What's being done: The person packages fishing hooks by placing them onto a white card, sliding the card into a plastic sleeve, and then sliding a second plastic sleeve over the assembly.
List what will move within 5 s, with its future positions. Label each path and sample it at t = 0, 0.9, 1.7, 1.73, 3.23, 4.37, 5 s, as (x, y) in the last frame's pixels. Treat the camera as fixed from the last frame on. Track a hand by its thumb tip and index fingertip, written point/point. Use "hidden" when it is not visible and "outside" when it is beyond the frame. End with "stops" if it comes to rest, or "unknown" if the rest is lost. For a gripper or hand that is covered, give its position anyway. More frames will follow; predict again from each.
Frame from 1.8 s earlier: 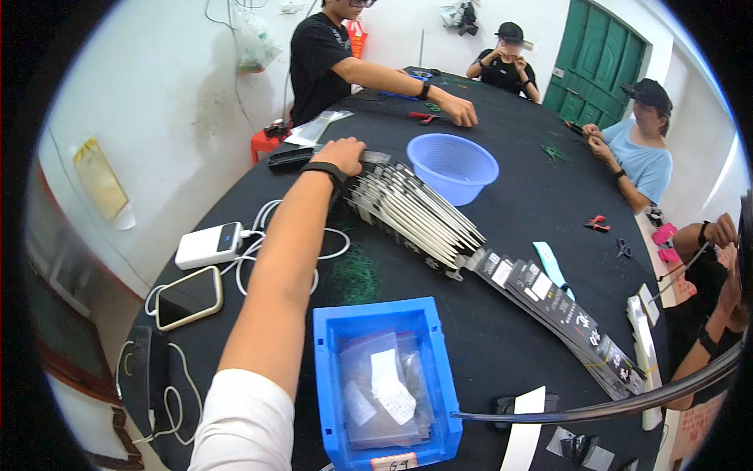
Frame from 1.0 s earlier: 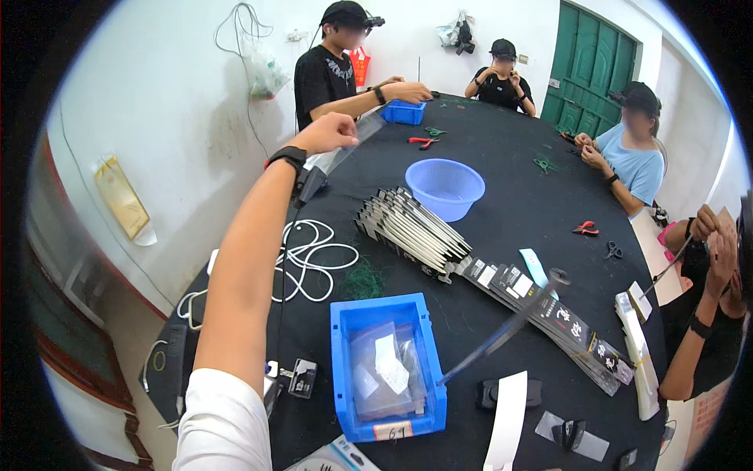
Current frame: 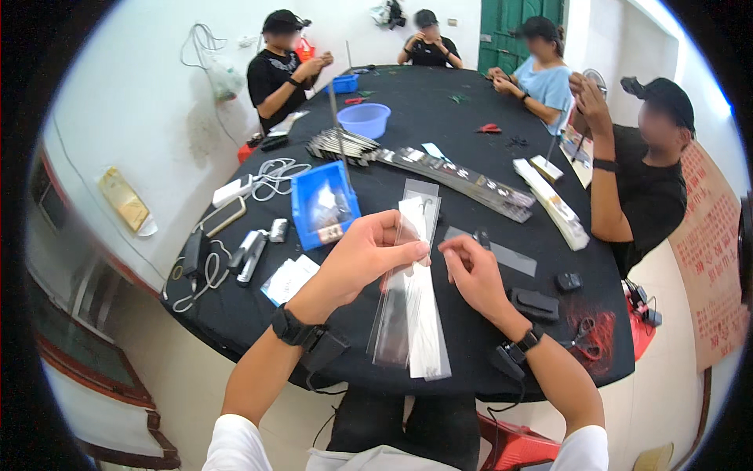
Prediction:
bunch of clear plastic sleeves: (405, 273) (435, 281) (439, 273) (439, 273) (487, 232) (513, 232) (501, 241)
left hand: (425, 250)/(420, 243) (438, 258)/(433, 258) (436, 250)/(430, 257) (435, 249)/(429, 256) (492, 205)/(482, 203) (434, 360)/(451, 346) (431, 353)/(446, 346)
right hand: (447, 252)/(442, 251) (453, 247)/(452, 256) (460, 240)/(455, 249) (462, 239)/(456, 247) (518, 198)/(511, 206) (533, 193)/(526, 201) (516, 202)/(513, 214)

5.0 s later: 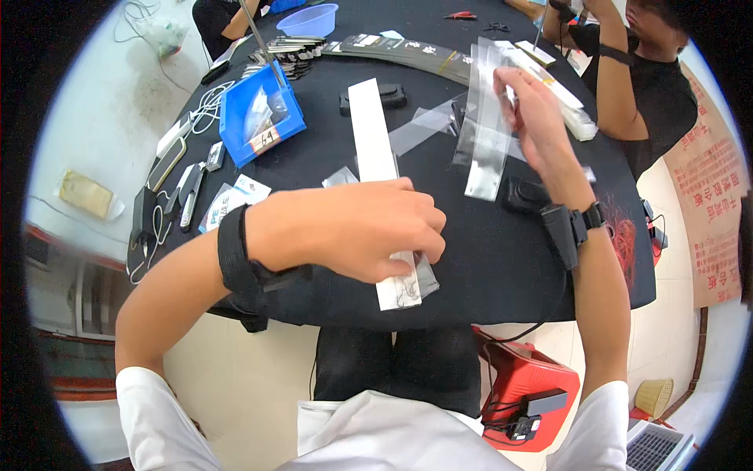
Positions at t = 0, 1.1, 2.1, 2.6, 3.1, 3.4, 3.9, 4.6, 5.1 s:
bunch of clear plastic sleeves: (486, 119) (395, 121) (347, 132) (329, 134) (319, 142) (299, 133) (312, 145) (347, 178) (280, 154)
single clear plastic sleeve: (398, 241) (395, 283) stops
left hand: (405, 272)/(424, 261) (392, 165)/(409, 176) (352, 134)/(347, 138) (322, 123)/(332, 129) (294, 112)/(319, 119) (284, 114)/(303, 120) (304, 123)/(322, 135) (326, 160)/(372, 156) (297, 120)/(326, 145)
right hand: (500, 71)/(497, 85) (420, 265)/(396, 267) (389, 243)/(393, 226) (405, 230)/(404, 220) (402, 224)/(406, 219) (450, 222)/(460, 216) (388, 270)/(365, 253) (410, 283)/(395, 274) (401, 242)/(446, 208)

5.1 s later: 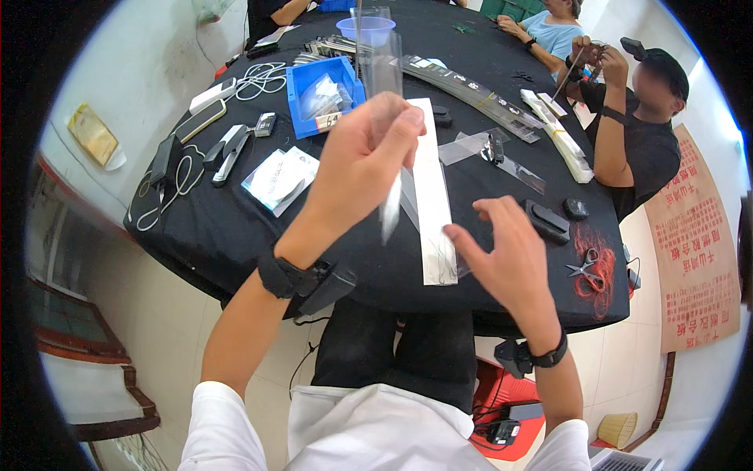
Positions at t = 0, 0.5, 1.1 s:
bunch of clear plastic sleeves: (385, 132) (360, 152) (366, 158)
long white card with hooks: (432, 191) (426, 187) (434, 161)
single clear plastic sleeve: (409, 205) (409, 205) (456, 172)
left hand: (415, 111)/(422, 137) (382, 136)/(390, 157) (391, 149)/(396, 170)
right hand: (446, 231)/(483, 211) (435, 240)/(468, 226) (480, 206)/(490, 188)

